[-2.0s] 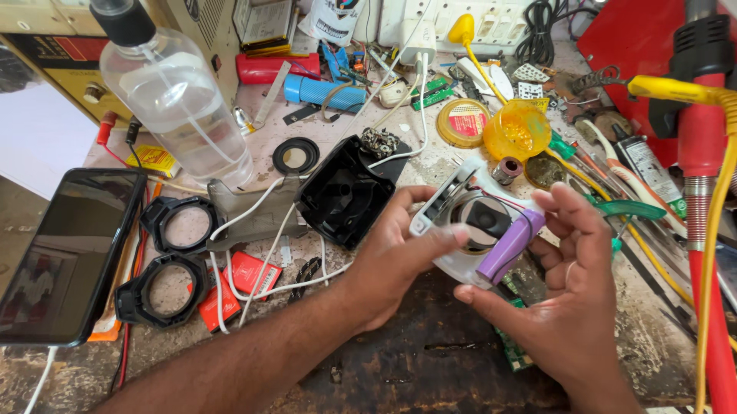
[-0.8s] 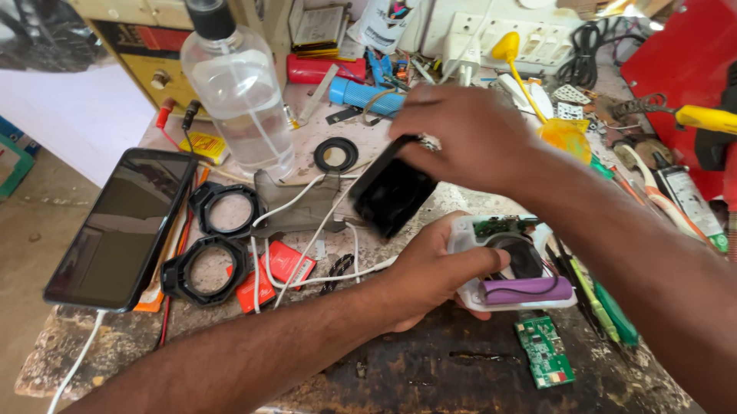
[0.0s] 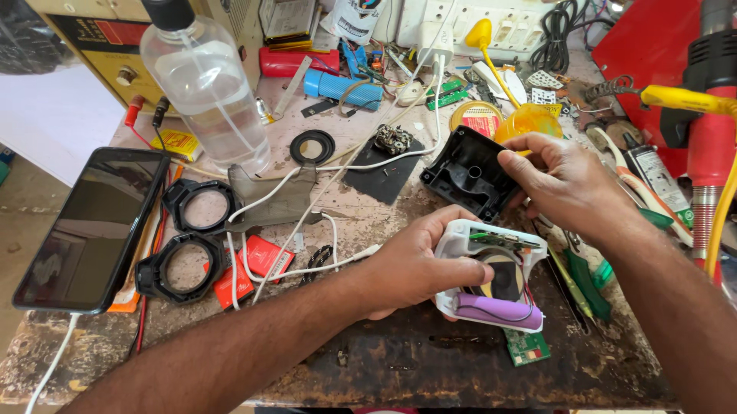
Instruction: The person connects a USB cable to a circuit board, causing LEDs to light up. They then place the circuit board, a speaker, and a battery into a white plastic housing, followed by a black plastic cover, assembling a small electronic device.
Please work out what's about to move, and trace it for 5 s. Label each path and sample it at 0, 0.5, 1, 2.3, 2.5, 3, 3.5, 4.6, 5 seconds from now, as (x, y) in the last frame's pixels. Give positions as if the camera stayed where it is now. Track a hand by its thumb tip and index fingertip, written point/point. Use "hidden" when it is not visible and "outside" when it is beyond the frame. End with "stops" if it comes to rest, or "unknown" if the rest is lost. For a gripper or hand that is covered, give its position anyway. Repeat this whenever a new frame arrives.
white plastic housing with speaker and purple battery: (491, 276) (482, 271) (478, 267) (430, 254) (433, 246) (436, 245) (427, 245) (394, 226) (404, 206)
black plastic cover: (472, 174) (475, 176) (476, 176) (483, 160) (584, 122) (589, 155) (499, 197) (447, 220) (474, 199)
left hand: (488, 276)/(488, 243) (480, 271)/(477, 247) (473, 273)/(468, 232) (420, 238)/(424, 224) (420, 229)/(425, 220) (420, 226)/(428, 218) (389, 185)/(422, 206) (353, 165)/(423, 196) (449, 291)/(431, 156)
right hand: (502, 159)/(499, 158) (510, 175)/(506, 166) (512, 179)/(508, 168) (482, 206)/(509, 143) (565, 157)/(563, 114) (666, 156)/(575, 130) (488, 268)/(502, 138) (448, 289)/(432, 169) (472, 277)/(479, 139)

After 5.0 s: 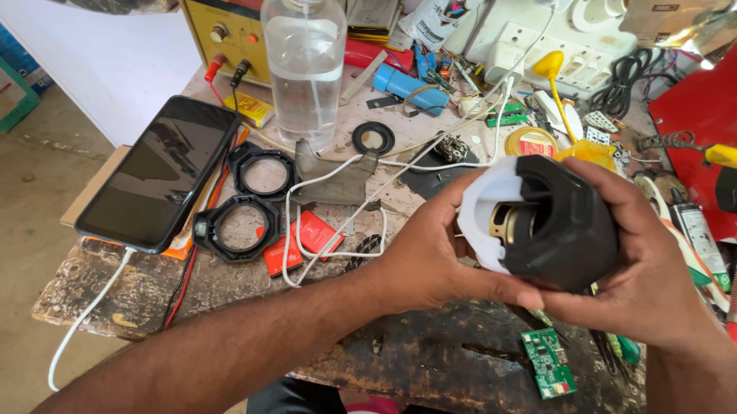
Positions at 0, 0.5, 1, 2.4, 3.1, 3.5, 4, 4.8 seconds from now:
white plastic housing with speaker and purple battery: (486, 216) (528, 255) (514, 273) (505, 249) (498, 252) (483, 247) (488, 234) (455, 190)
black plastic cover: (561, 224) (609, 270) (588, 284) (567, 265) (555, 268) (535, 260) (539, 250) (501, 209)
left hand: (538, 305)/(522, 174) (535, 356)/(533, 189) (537, 369)/(538, 203) (525, 355)/(512, 158) (524, 357)/(514, 164) (517, 320)/(509, 177) (521, 301)/(503, 180) (497, 242)/(453, 125)
right hand: (536, 298)/(574, 168) (539, 310)/(597, 192) (528, 326)/(577, 216) (534, 395)/(573, 188) (505, 346)/(546, 200) (500, 330)/(520, 200) (516, 323)/(522, 197) (541, 202)/(551, 181)

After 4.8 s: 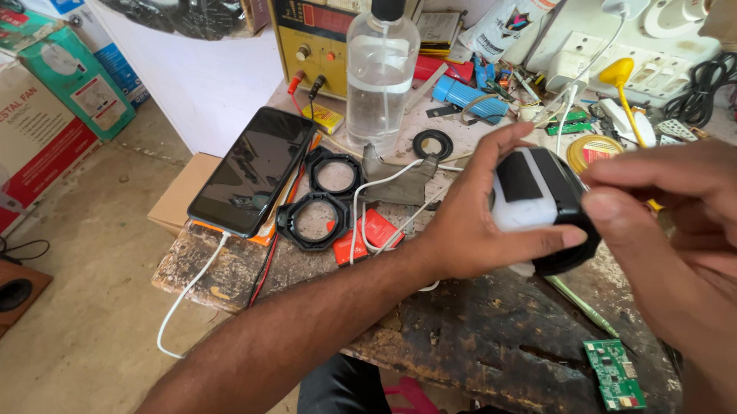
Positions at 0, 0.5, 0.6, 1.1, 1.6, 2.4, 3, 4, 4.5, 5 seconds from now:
white plastic housing with speaker and purple battery: (522, 193) (462, 132) (469, 134) (498, 163) (551, 224) (642, 255) (626, 245) (628, 247) (637, 247) (635, 248)
black plastic cover: (570, 213) (523, 128) (527, 136) (547, 173) (589, 233) (661, 278) (646, 271) (634, 282) (621, 292) (632, 295)
black braided strap: (430, 249) (430, 249) (409, 260) (670, 213) (630, 272) (708, 304) (686, 320) (715, 337) (710, 339) (705, 341)
left hand: (565, 245)/(521, 131) (506, 142)/(445, 32) (518, 154)/(450, 40) (545, 215)/(482, 86) (573, 286)/(564, 149) (639, 314)/(673, 193) (614, 304)/(679, 186) (605, 290)/(672, 183) (602, 289)/(676, 193) (586, 309)/(689, 181)
right hand: (616, 204)/(627, 185) (467, 240)/(458, 225) (444, 250)/(440, 231) (697, 227)/(706, 217) (658, 256)/(659, 246) (667, 299)/(666, 276) (632, 307)/(636, 290) (643, 307)/(662, 292) (636, 323)/(666, 301) (639, 311)/(679, 297)

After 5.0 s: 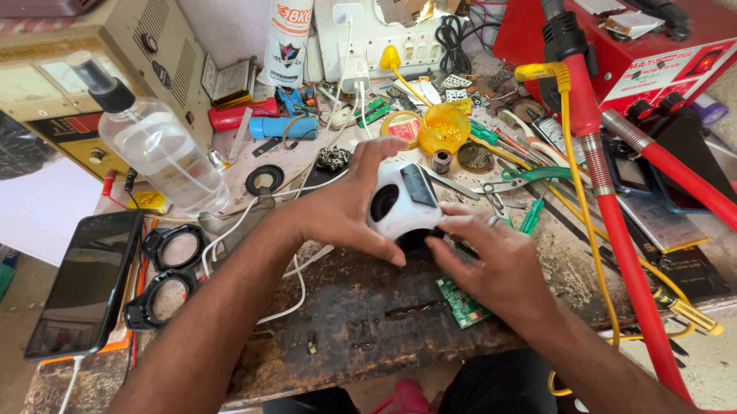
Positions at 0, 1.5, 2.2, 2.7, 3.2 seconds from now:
white plastic housing with speaker and purple battery: (403, 200) (420, 177) stops
black plastic cover: (419, 236) (443, 210) (446, 211) stops
black braided strap: (463, 246) (472, 188) (471, 189) (473, 193) (476, 193)
left hand: (401, 263)/(403, 136) (433, 207)/(383, 150) (439, 215)/(384, 145) (446, 227)/(383, 142) (451, 231)/(382, 143)
right hand: (433, 244)/(446, 221) (481, 192)/(477, 177) (476, 198)/(477, 185) (479, 193)/(483, 183) (484, 196)/(481, 189)

